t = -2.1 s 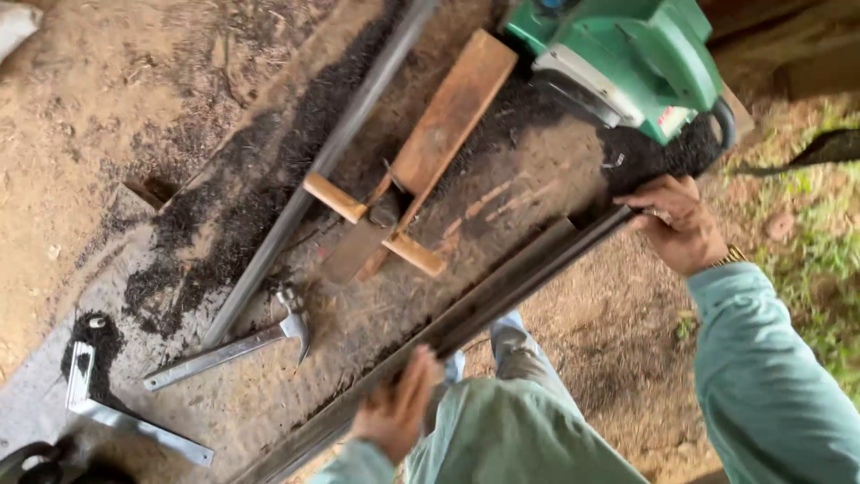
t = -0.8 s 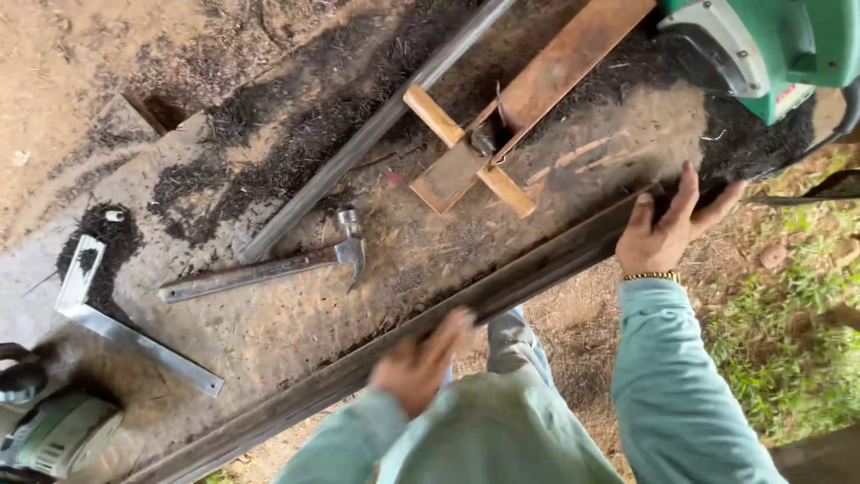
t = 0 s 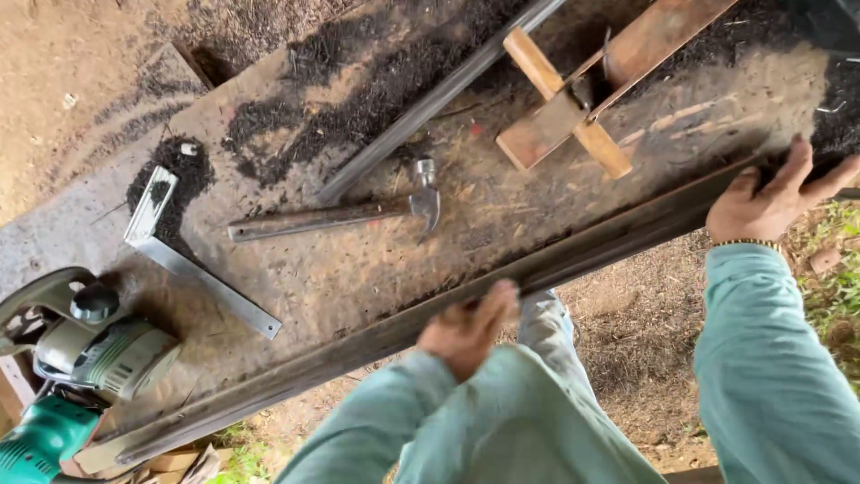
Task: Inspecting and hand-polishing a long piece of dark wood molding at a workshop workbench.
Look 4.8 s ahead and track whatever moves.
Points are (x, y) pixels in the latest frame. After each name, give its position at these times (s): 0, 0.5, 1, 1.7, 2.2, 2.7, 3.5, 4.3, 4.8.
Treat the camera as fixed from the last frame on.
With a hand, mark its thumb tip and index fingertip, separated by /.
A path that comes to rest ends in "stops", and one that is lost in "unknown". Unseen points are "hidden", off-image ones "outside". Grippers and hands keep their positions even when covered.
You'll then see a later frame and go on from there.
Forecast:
long dark wood molding: (497, 285) (502, 285) (508, 284) (463, 308) (441, 322) (451, 317) (462, 321) (450, 313) (448, 317)
left hand: (455, 345)/(489, 316) (445, 356)/(465, 319) (342, 378)/(371, 356) (304, 398)/(329, 379) (292, 407)/(321, 382) (306, 403)/(327, 376) (242, 424)/(245, 402) (267, 413)/(284, 388) (234, 430)/(256, 408)

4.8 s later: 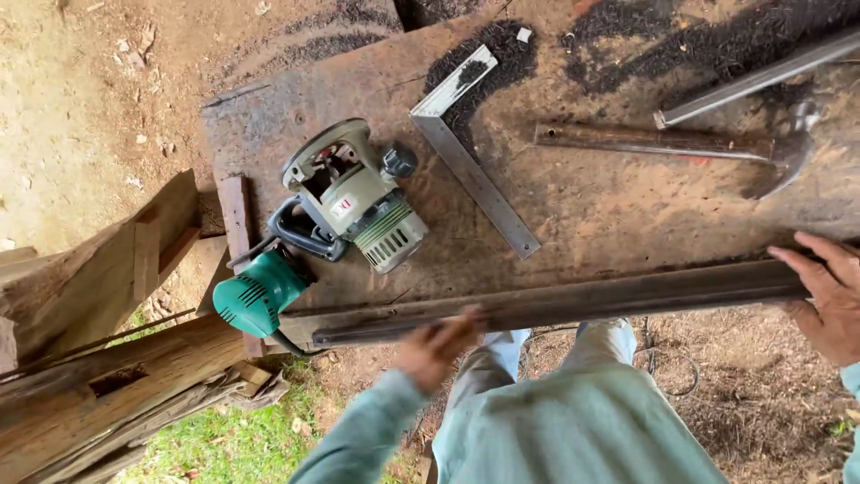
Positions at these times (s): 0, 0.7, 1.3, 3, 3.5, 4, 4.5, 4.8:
long dark wood molding: (732, 282) (739, 289) (728, 281) (710, 275) (730, 276) (744, 274) (736, 277) (735, 271)
small folded piece of sandpaper: hidden (429, 316) (502, 316) (430, 318) (577, 304) (592, 298) (548, 305) (634, 290)
left hand: (437, 344)/(474, 326) (415, 333)/(425, 308) (469, 346)/(498, 316) (393, 336)/(418, 317) (527, 327)/(563, 298) (534, 316)/(582, 296) (494, 319)/(549, 307) (572, 313)/(626, 299)
right hand: (780, 296)/(779, 249) (736, 310)/(734, 275) (763, 293)/(768, 263) (780, 286)/(811, 260) (762, 292)/(791, 259) (773, 294)/(804, 260) stops

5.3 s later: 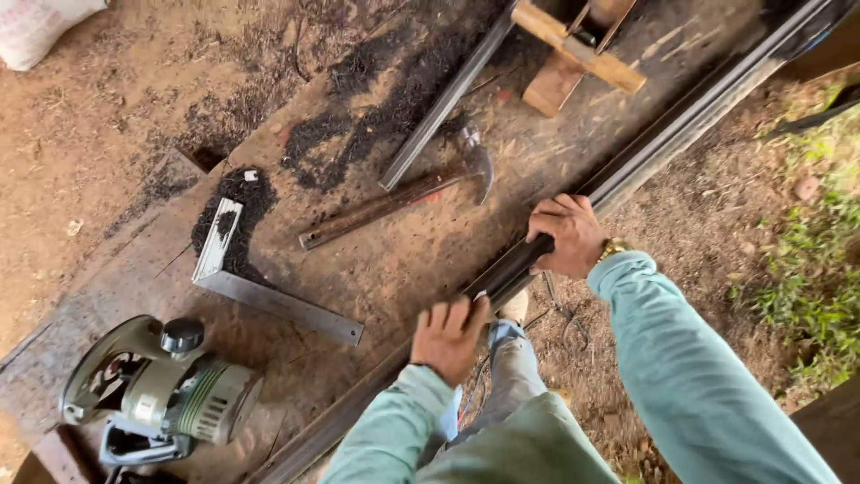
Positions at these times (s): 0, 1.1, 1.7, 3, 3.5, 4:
long dark wood molding: (504, 276) (515, 264) (538, 253) (478, 295) (510, 273) (510, 278)
small folded piece of sandpaper: (480, 301) (391, 396) (325, 448) (406, 369) (400, 350) hidden
left hand: (455, 342)/(475, 307) (369, 427)/(381, 395) (319, 464)/(321, 438) (402, 373)/(396, 360) (414, 338)/(421, 347) unknown
right hand: (535, 276)/(535, 244) (533, 276)/(530, 249) (558, 264)/(550, 242) (518, 282)/(514, 253) (577, 236)/(578, 190) (571, 243)/(571, 201)

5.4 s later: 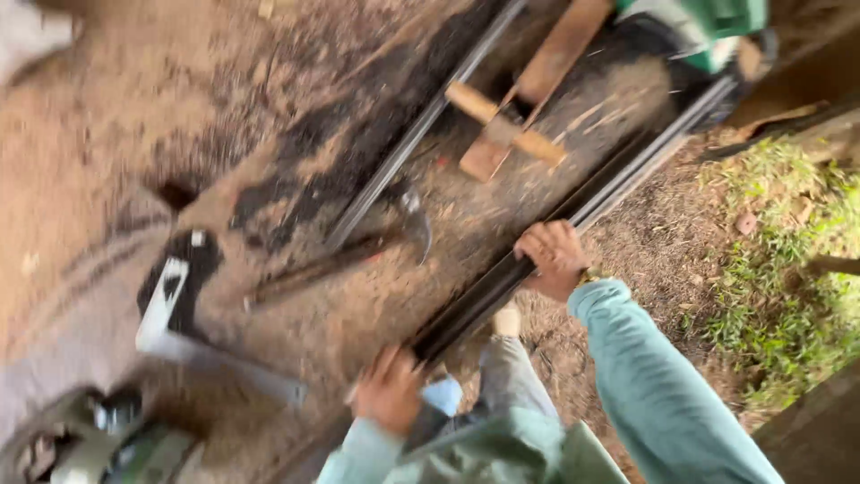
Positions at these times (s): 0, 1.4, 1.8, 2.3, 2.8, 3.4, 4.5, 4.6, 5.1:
long dark wood molding: (443, 329) (521, 284) (505, 287) (552, 263) (575, 251) (557, 266) (503, 307) (498, 313) (446, 353)
small folded piece of sandpaper: (355, 394) hidden (489, 274) (616, 178) (627, 174) (613, 175) (534, 262) (471, 327) (456, 339)
left hand: (415, 377)/(414, 366) (499, 311)/(490, 315) (547, 265)/(538, 265) (664, 174)/(662, 162) (675, 165)/(667, 163) (674, 167)/(659, 171) (593, 237)/(583, 235) (535, 293)/(520, 299) (504, 313)/(502, 306)
right hand: (523, 282)/(523, 253) (623, 220)/(623, 192) (634, 201)/(630, 162) (672, 179)/(668, 154) (684, 174)/(680, 148) (682, 172)/(678, 145) (678, 156)/(672, 146) (675, 160)/(669, 150) (666, 162)/(665, 156)

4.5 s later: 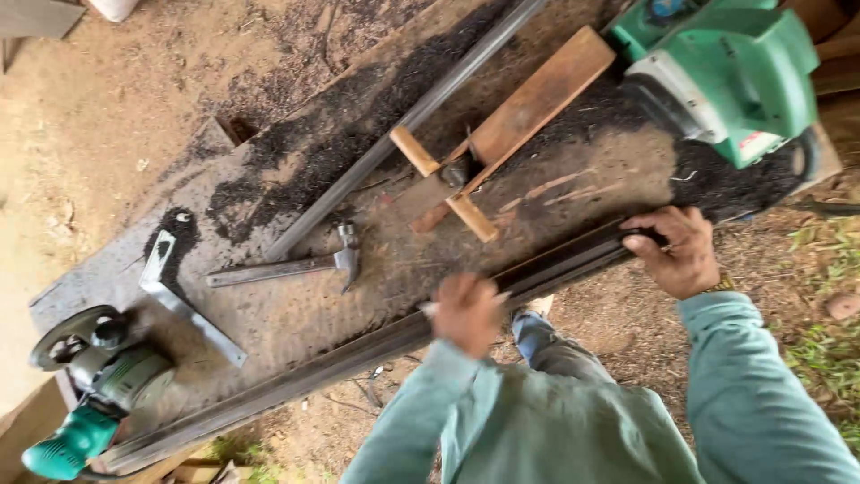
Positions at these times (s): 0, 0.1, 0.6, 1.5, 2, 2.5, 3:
long dark wood molding: (390, 342) (389, 342) (364, 350) (367, 347) (369, 342) (361, 343) (362, 346)
small folded piece of sandpaper: (431, 309) (357, 349) (371, 342) (351, 343) (378, 321) (402, 308) (410, 313)
left hand: (501, 301)/(489, 296) (430, 335)/(416, 335) (422, 332)/(422, 326) (398, 341)/(395, 338) (423, 328)/(426, 319) (456, 313)/(453, 299) (468, 315)/(462, 306)

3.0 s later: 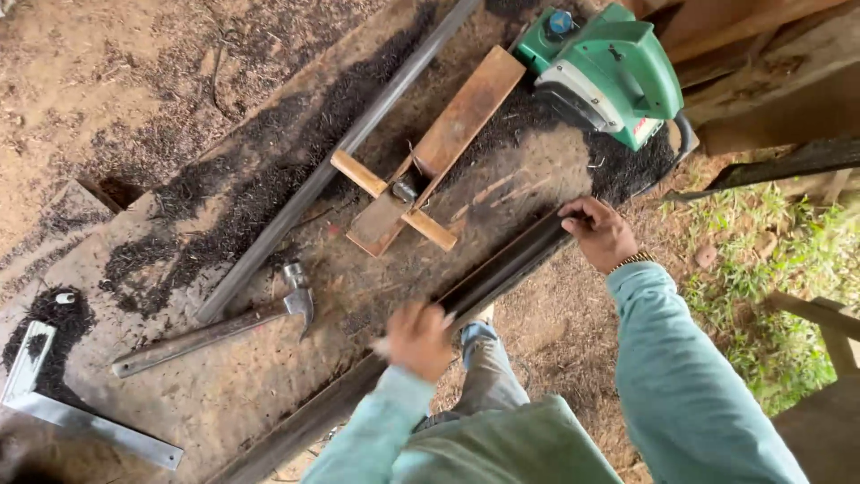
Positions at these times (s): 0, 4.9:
small folded piece of sandpaper: (382, 347) (345, 455)
left hand: (441, 332)/(434, 325) (346, 463)/(339, 453)

